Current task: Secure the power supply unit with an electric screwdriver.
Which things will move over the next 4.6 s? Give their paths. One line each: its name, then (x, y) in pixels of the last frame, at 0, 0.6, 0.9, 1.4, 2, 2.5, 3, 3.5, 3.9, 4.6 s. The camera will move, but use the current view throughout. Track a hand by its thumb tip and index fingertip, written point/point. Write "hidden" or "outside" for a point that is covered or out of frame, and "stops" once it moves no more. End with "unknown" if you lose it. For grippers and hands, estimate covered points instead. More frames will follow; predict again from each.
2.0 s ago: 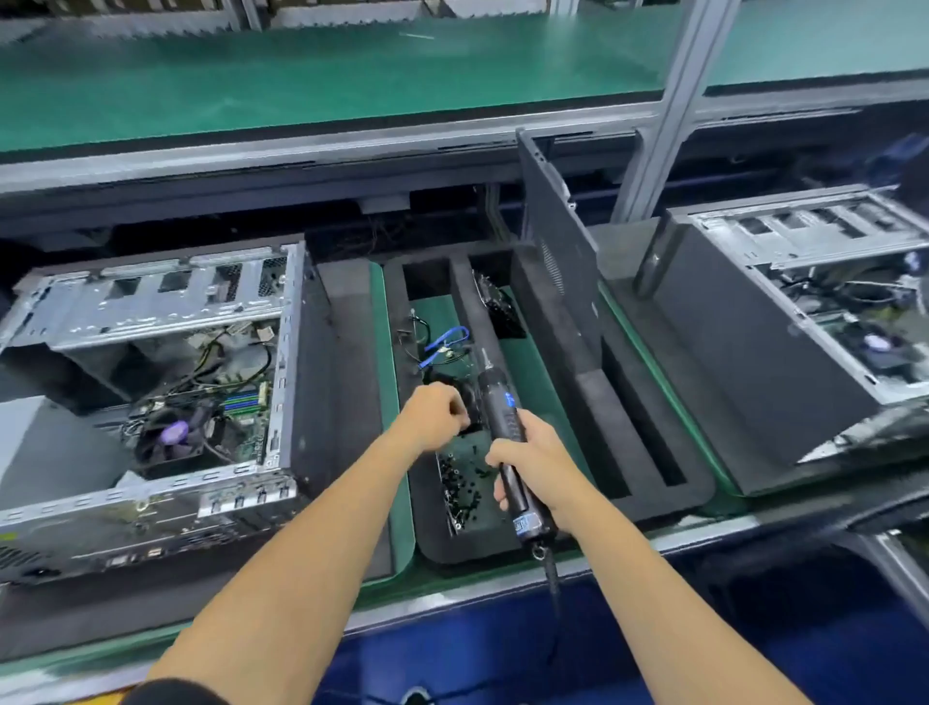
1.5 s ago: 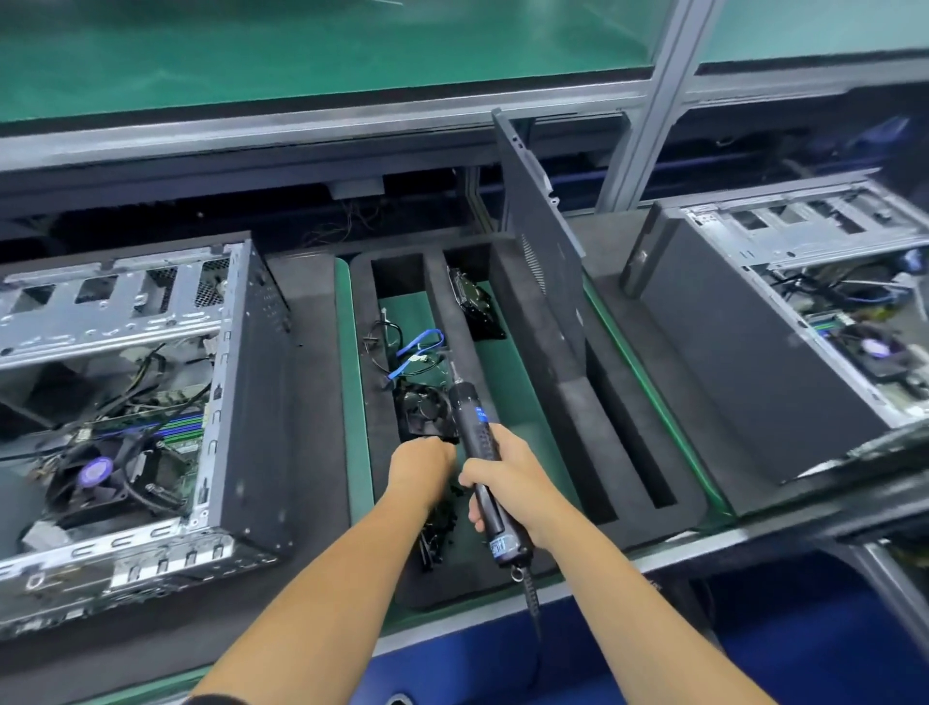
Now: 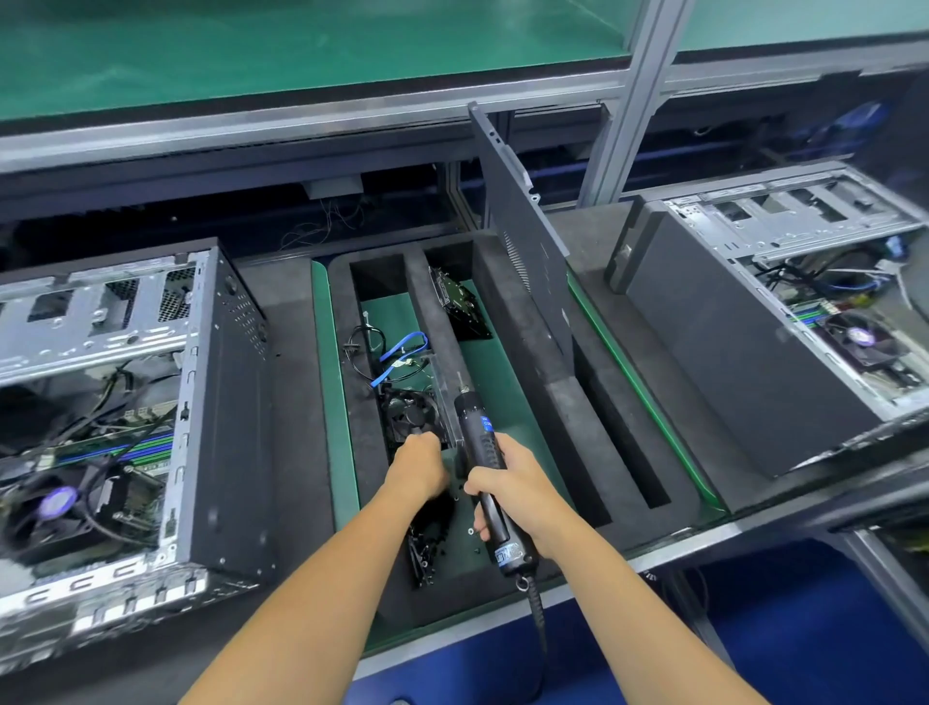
black electric screwdriver: (491, 480) (493, 476) (494, 477) (498, 476) (481, 481) (491, 492) (490, 498) (467, 510) (470, 514) (350, 587)
small metal screw: hidden hidden hidden hidden hidden hidden (439, 420) (414, 394) (419, 379) (305, 373)
left hand: (436, 469)/(432, 467) (417, 479)/(427, 465) (427, 479)/(431, 467) (424, 473)/(431, 469) (427, 508)/(432, 504) (434, 505)/(438, 502) (435, 429)/(440, 422) (411, 394)/(415, 392) (423, 378)/(427, 379) (309, 366)/(320, 374)
right hand: (468, 490)/(465, 461) (471, 485)/(472, 460) (470, 486)/(469, 461) (474, 484)/(475, 462) (459, 492)/(459, 462) (468, 502)/(473, 480) (465, 507)/(463, 474) (442, 526)/(432, 477) (444, 527)/(434, 471) (284, 613)/(306, 528)

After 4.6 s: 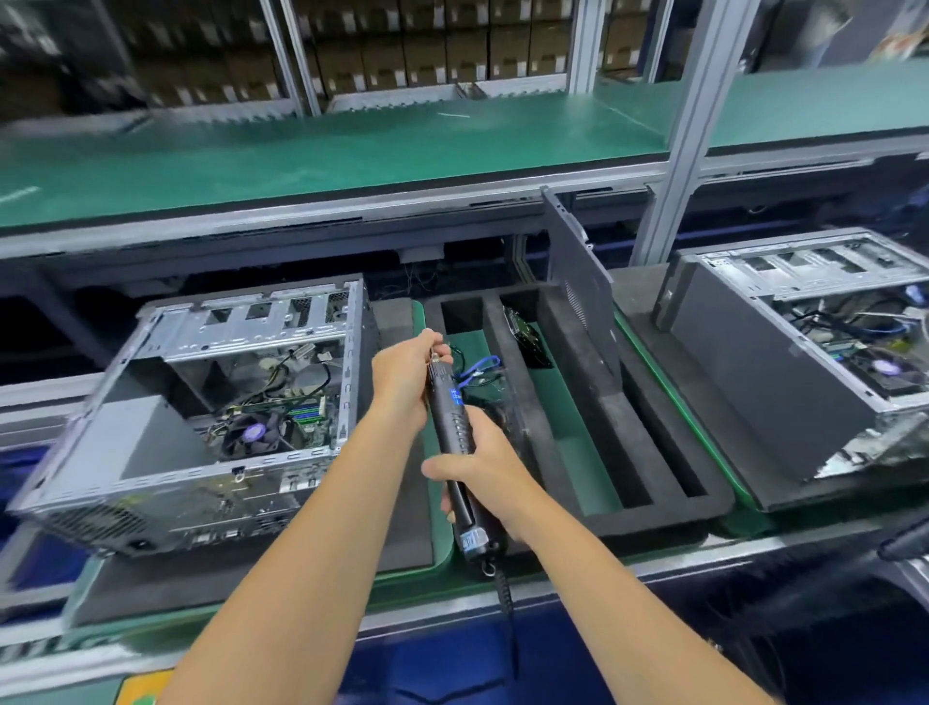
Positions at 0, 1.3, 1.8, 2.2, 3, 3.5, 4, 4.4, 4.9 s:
black electric screwdriver: (460, 461) outside outside (115, 695) outside outside outside outside outside
small metal screw: (434, 340) (107, 596) (92, 565) (109, 552) (77, 568) (42, 580) (51, 574) (57, 563) (56, 561)
left hand: (436, 336)/(443, 341) (137, 594)/(154, 596) outside/(19, 436) (84, 442)/(108, 419) outside/(9, 479) (71, 568)/(86, 575) (75, 562)/(91, 561) (81, 554)/(92, 554) (85, 554)/(93, 553)
right hand: (423, 464)/(434, 425) outside outside/(84, 670) outside/(99, 656) outside/(72, 670) outside/(18, 690) outside/(22, 680) outside/(23, 672) outside/(20, 676)

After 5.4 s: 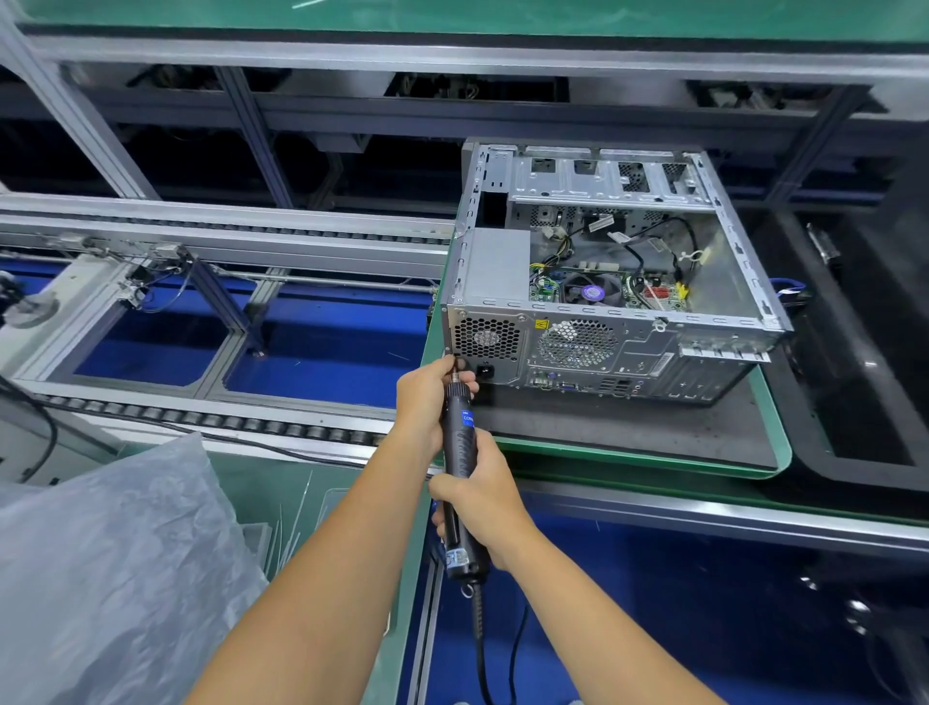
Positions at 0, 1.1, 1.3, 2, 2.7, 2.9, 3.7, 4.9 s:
black electric screwdriver: (462, 477) (473, 477) (471, 477) (470, 479) (464, 477) (466, 478) (476, 487) (483, 488)
right hand: (432, 489)/(441, 450) (438, 489)/(451, 446) (438, 488)/(450, 446) (438, 490)/(452, 450) (431, 485)/(445, 449) (430, 487)/(447, 454) (448, 499)/(457, 457) (452, 502)/(464, 456)

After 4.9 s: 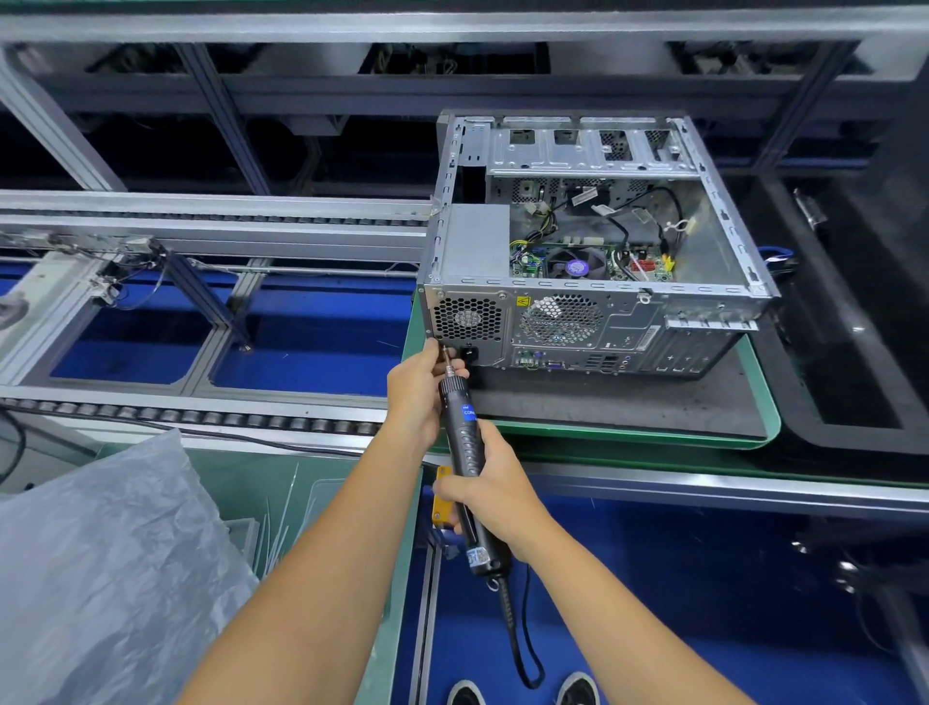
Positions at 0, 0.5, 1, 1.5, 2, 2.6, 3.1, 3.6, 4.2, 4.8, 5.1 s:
black electric screwdriver: (469, 472) (478, 463) (477, 464) (512, 479) (543, 483) (554, 487) (513, 486) (478, 478) (470, 472) (463, 471) (450, 471)
left hand: (438, 341)/(453, 351) (441, 334)/(458, 348) (446, 338)/(453, 343) (472, 371)/(485, 372) (484, 399)/(490, 372) (491, 358)/(473, 375) (433, 347)/(425, 367) (431, 354)/(437, 384) (437, 362)/(452, 362) (434, 359)/(449, 362) (433, 361)/(444, 368)
right hand: (438, 489)/(448, 441) (446, 480)/(457, 431) (446, 480)/(455, 430) (476, 492)/(489, 447) (510, 495)/(520, 446) (522, 501)/(529, 449) (482, 504)/(486, 451) (448, 497)/(453, 448) (441, 489)/(446, 439) (436, 481)/(444, 439) (423, 481)/(435, 445)

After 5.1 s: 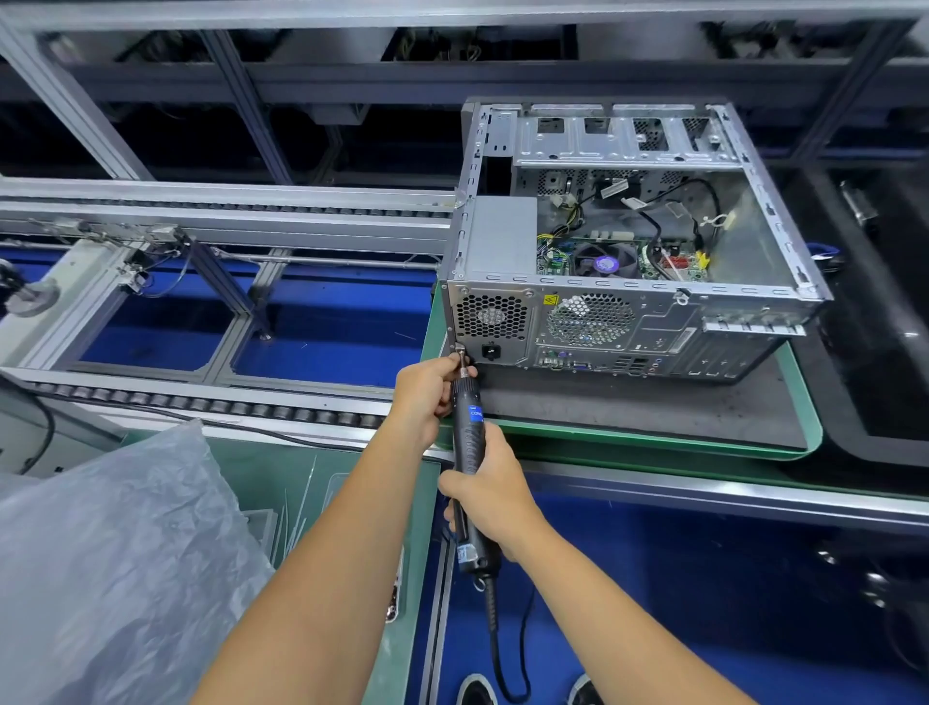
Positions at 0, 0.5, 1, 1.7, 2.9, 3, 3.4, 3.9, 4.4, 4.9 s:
black electric screwdriver: (470, 472) (475, 471) (484, 469) (611, 469) outside outside outside outside outside outside
black case cooling fan: hidden hidden hidden (824, 325) (824, 325) (824, 325) (829, 314) (837, 274) outside (871, 118)
left hand: (455, 358)/(465, 365) (456, 353)/(461, 371) (455, 359)/(459, 369) (536, 345)/(553, 362) outside outside (825, 330)/(821, 300) (845, 275)/(848, 265) (904, 126)/outside (831, 100)/(884, 60)
right hand: (443, 482)/(455, 445) (440, 483)/(457, 444) (452, 484)/(467, 442) (571, 464)/(576, 419) outside outside (928, 329)/(927, 313) outside outside outside

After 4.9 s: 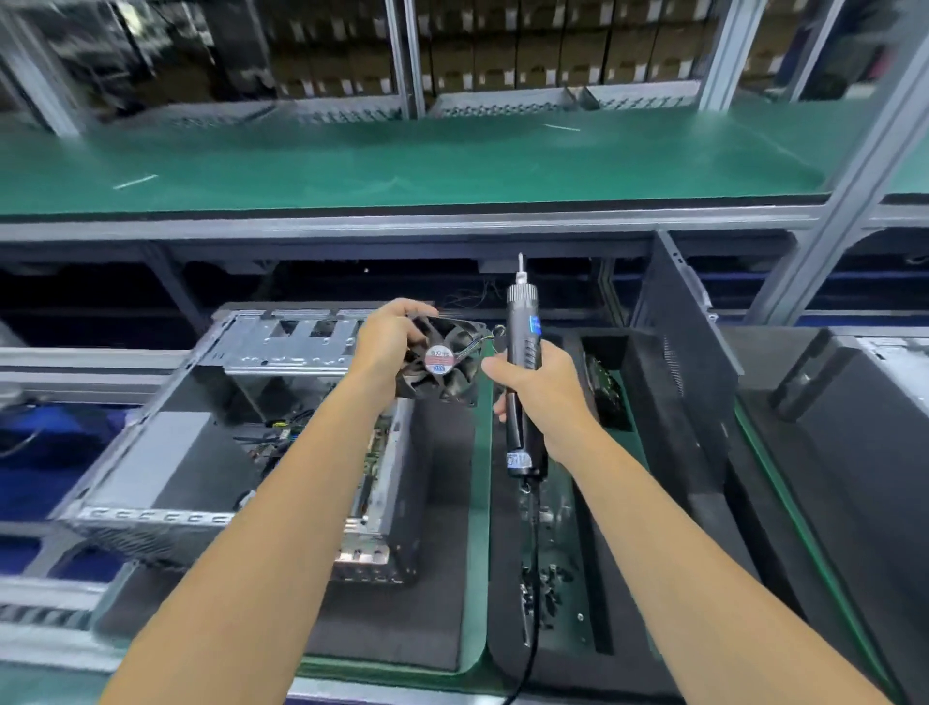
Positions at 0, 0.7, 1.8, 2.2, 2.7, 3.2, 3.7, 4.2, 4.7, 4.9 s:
black electric screwdriver: (524, 378) (304, 406) (309, 472) (311, 476) (313, 477) (311, 479) (311, 476) (317, 468) (510, 466) (584, 509)
black case cooling fan: (440, 359) (239, 419) (220, 489) (210, 501) (215, 513) (219, 514) (218, 509) (241, 504) stops
left hand: (410, 344)/(437, 317) (259, 378)/(241, 398) (236, 443)/(240, 457) (229, 497)/(219, 496) (229, 504)/(202, 513) (231, 502)/(234, 514) (259, 485)/(227, 514) (276, 459)/(268, 475) (474, 422)/(475, 436) (533, 466)/(531, 481)
right hand: (483, 364)/(501, 366) (255, 400)/(281, 393) (274, 462)/(277, 467) (273, 465)/(281, 470) (274, 463)/(281, 468) (274, 462)/(285, 467) (272, 464)/(284, 467) (280, 455)/(286, 460) (476, 445)/(479, 454) (550, 488)/(557, 496)

